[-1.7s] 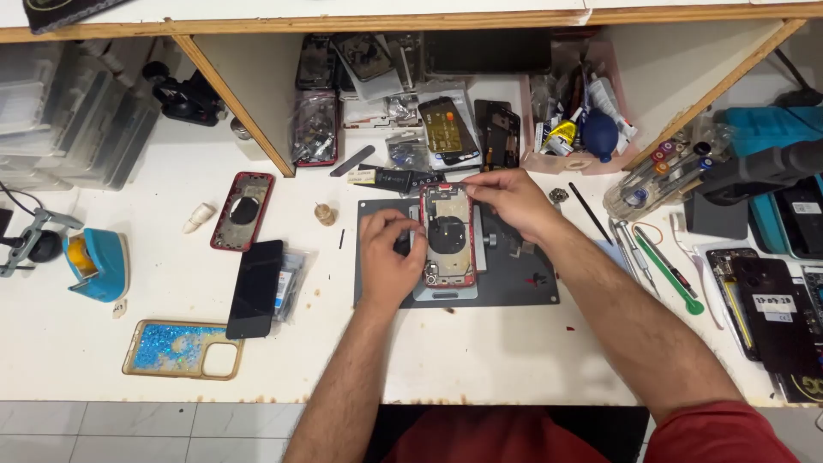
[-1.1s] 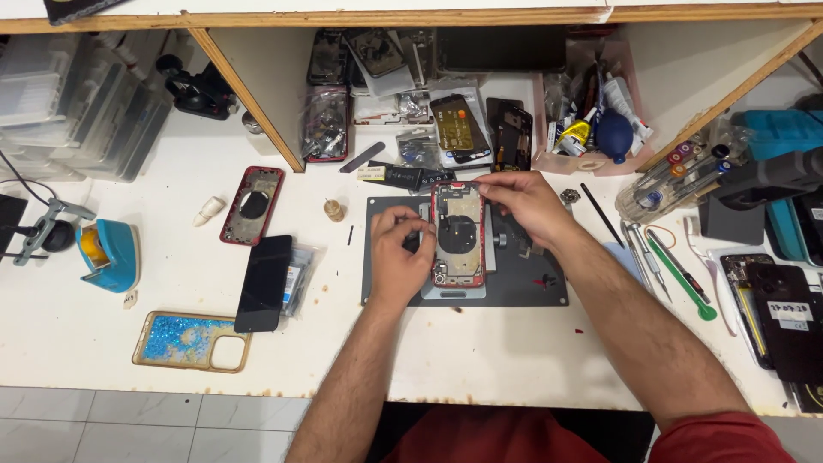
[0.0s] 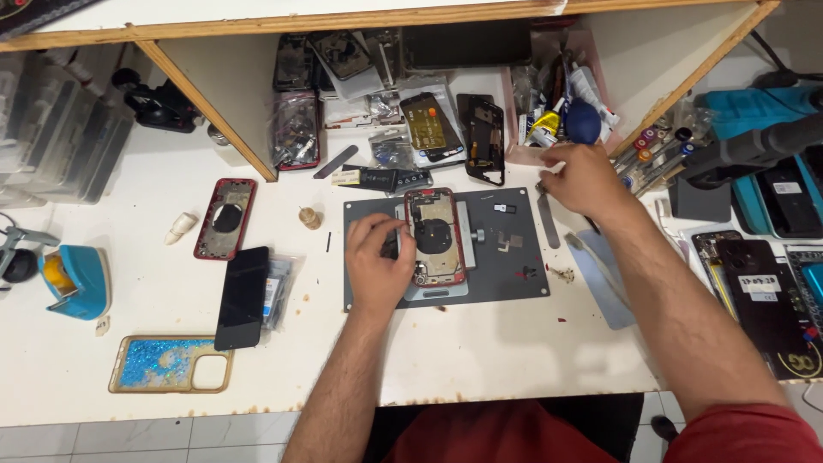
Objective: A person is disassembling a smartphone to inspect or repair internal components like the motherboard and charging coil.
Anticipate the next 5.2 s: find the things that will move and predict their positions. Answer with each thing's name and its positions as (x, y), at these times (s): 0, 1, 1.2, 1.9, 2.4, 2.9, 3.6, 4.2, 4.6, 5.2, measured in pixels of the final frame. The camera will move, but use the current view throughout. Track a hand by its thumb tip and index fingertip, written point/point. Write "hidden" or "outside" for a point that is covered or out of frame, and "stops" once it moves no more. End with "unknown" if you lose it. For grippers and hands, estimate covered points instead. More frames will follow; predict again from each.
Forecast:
left hand: (402, 228)/(403, 225) (403, 229)/(406, 228) (402, 229)/(405, 228) (402, 229)/(405, 228) (406, 230)/(407, 227) (406, 230)/(408, 227) (374, 221)/(382, 220) (377, 247)/(364, 229) (387, 252)/(376, 240) (387, 262)/(370, 248)
right hand: (544, 176)/(541, 160) (549, 196)/(539, 183) (549, 197)/(542, 184) (545, 187)/(535, 166) (542, 226)/(540, 208) (508, 249)/(511, 236) (515, 252)/(512, 242) stops

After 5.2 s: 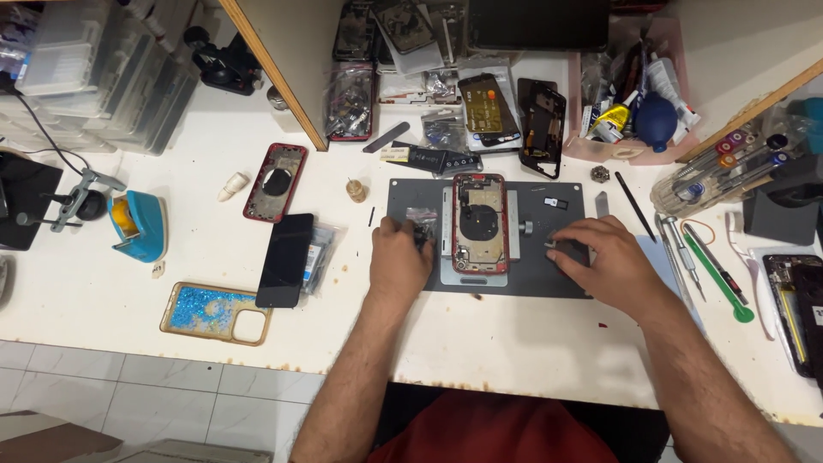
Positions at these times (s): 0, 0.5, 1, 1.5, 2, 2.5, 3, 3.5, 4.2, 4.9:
small clear bag of phone parts: (420, 221) (422, 221) (403, 217) (457, 214) (491, 236) (484, 237) stops
left hand: (425, 244)/(409, 228) (421, 241)/(413, 232) (396, 232)/(393, 222) (449, 223)/(455, 208) (474, 251)/(483, 233) (391, 269)/(395, 249) (396, 260)/(397, 260) (473, 228)/(472, 220) (394, 247)/(396, 239) (457, 231)/(468, 206)
right hand: (557, 253)/(554, 236) (557, 257)/(555, 238) (557, 256)/(555, 237) (558, 257)/(555, 238) (561, 258)/(557, 239) (562, 254)/(557, 238) (558, 253)/(555, 238) (560, 249)/(558, 236) (558, 251)/(556, 239) (545, 235)/(541, 216)

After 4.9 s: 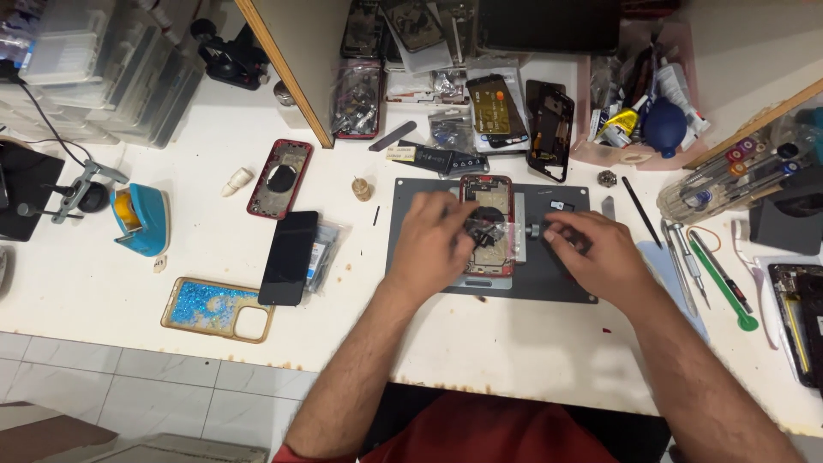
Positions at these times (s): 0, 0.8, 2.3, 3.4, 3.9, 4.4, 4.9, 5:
red phone housing with charging coil and internal parts: (487, 225) (487, 225) (462, 215) (395, 248) stops
small clear bag of phone parts: (490, 238) (490, 238) (465, 232) (399, 261) stops
left hand: (464, 232)/(475, 207) (451, 224)/(445, 210) (424, 210)/(442, 225) (374, 248)/(382, 261) (375, 246)/(381, 262) (369, 246)/(379, 258) (372, 252)/(385, 267) (373, 249)/(381, 269)
right hand: (551, 237)/(547, 218) (539, 219)/(533, 195) (477, 150)/(471, 147) (463, 215)/(451, 213) (437, 223)/(429, 219) (428, 109)/(424, 98) (380, 39)/(426, 6) (376, 43)/(417, 7)

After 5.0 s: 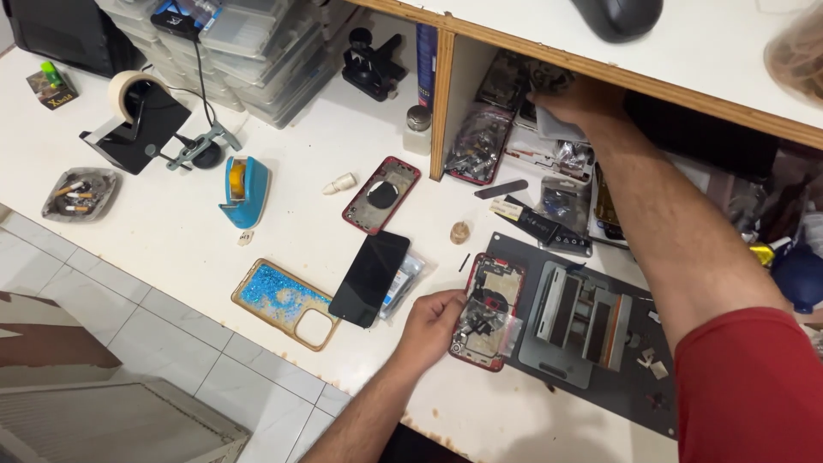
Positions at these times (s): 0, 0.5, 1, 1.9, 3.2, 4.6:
red phone housing with charging coil and internal parts: (487, 311) (488, 311) (486, 309) (483, 305) (481, 304) (491, 286)
small clear bag of phone parts: (489, 325) (490, 324) (488, 322) (485, 319) (483, 318) (493, 300)
dark phone frame on white paper: (553, 87) (556, 93) (557, 94) (570, 88) (557, 88) (568, 102)
left hand: (461, 298)/(465, 322) (462, 297)/(475, 317) (461, 295)/(477, 312) (457, 294)/(472, 308) (455, 293)/(471, 306) (391, 289)/(350, 259)
right hand: (524, 98)/(573, 76) (536, 116)/(576, 89) (536, 117)/(580, 99) (565, 97)/(581, 92) (533, 109)/(576, 95) (509, 246)/(503, 240)

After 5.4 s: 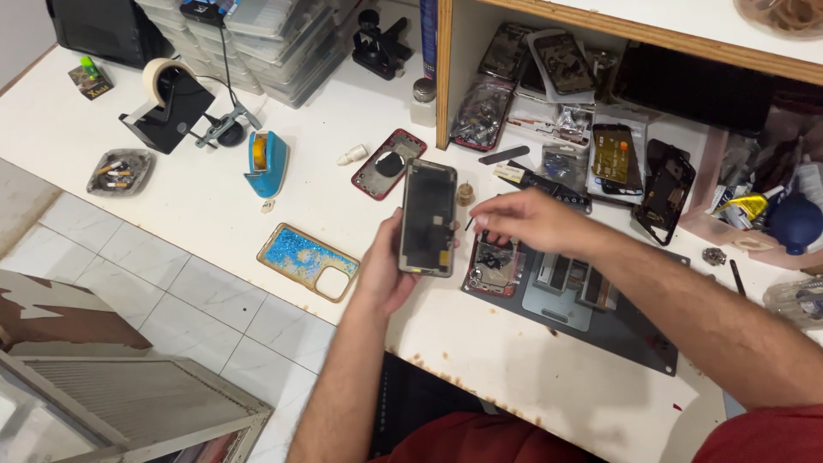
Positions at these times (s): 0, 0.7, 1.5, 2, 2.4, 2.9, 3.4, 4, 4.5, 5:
red phone housing with charging coil and internal parts: (495, 257) (495, 257) (498, 244) (505, 248) (493, 243) (501, 241) (498, 235) (528, 126) (511, 54) (507, 54)
black phone display panel: (428, 217) (500, 181) (568, 142) (558, 179) (542, 205) (505, 237) (501, 230) (529, 120) (513, 46) (509, 45)
left hand: (406, 209)/(439, 211) (449, 235)/(462, 237) (514, 259)/(474, 256) (498, 261)/(485, 245) (481, 251)/(482, 235) (477, 244)/(489, 233) (474, 237)/(485, 226) (482, 244)/(479, 238) (461, 251)/(460, 251) (464, 251)/(461, 249)
right hand: (485, 223)/(473, 215) (529, 215)/(509, 196) (591, 174)/(592, 159) (586, 210)/(574, 195) (578, 238)/(563, 211) (539, 275)/(531, 233) (535, 259)/(524, 237) (553, 142)/(549, 131) (533, 55)/(527, 52) (525, 58)/(518, 55)

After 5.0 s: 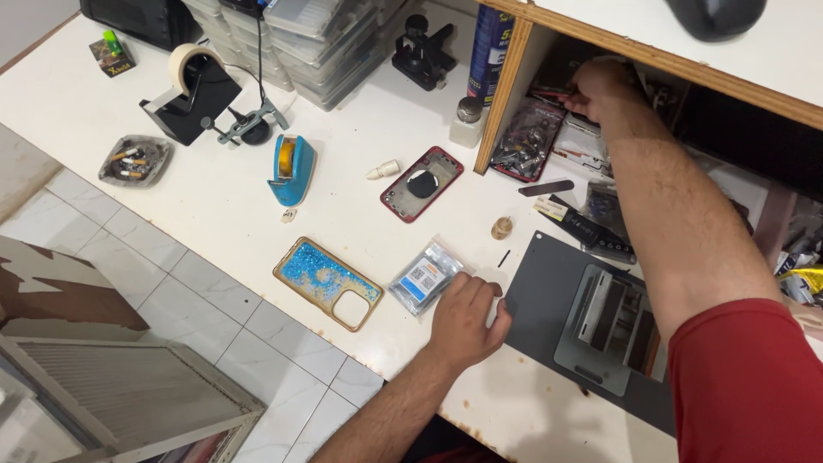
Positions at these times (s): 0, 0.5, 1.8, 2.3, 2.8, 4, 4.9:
dark phone frame on white paper: hidden hidden (643, 91) (629, 77) (578, 66) (570, 80) (570, 80)
right hand: (577, 83)/(570, 80) (576, 78)/(594, 67) (622, 100)/(654, 87) (611, 75)/(633, 77) (555, 71)/(588, 61) (625, 97)/(636, 107) (633, 78)/(628, 89)

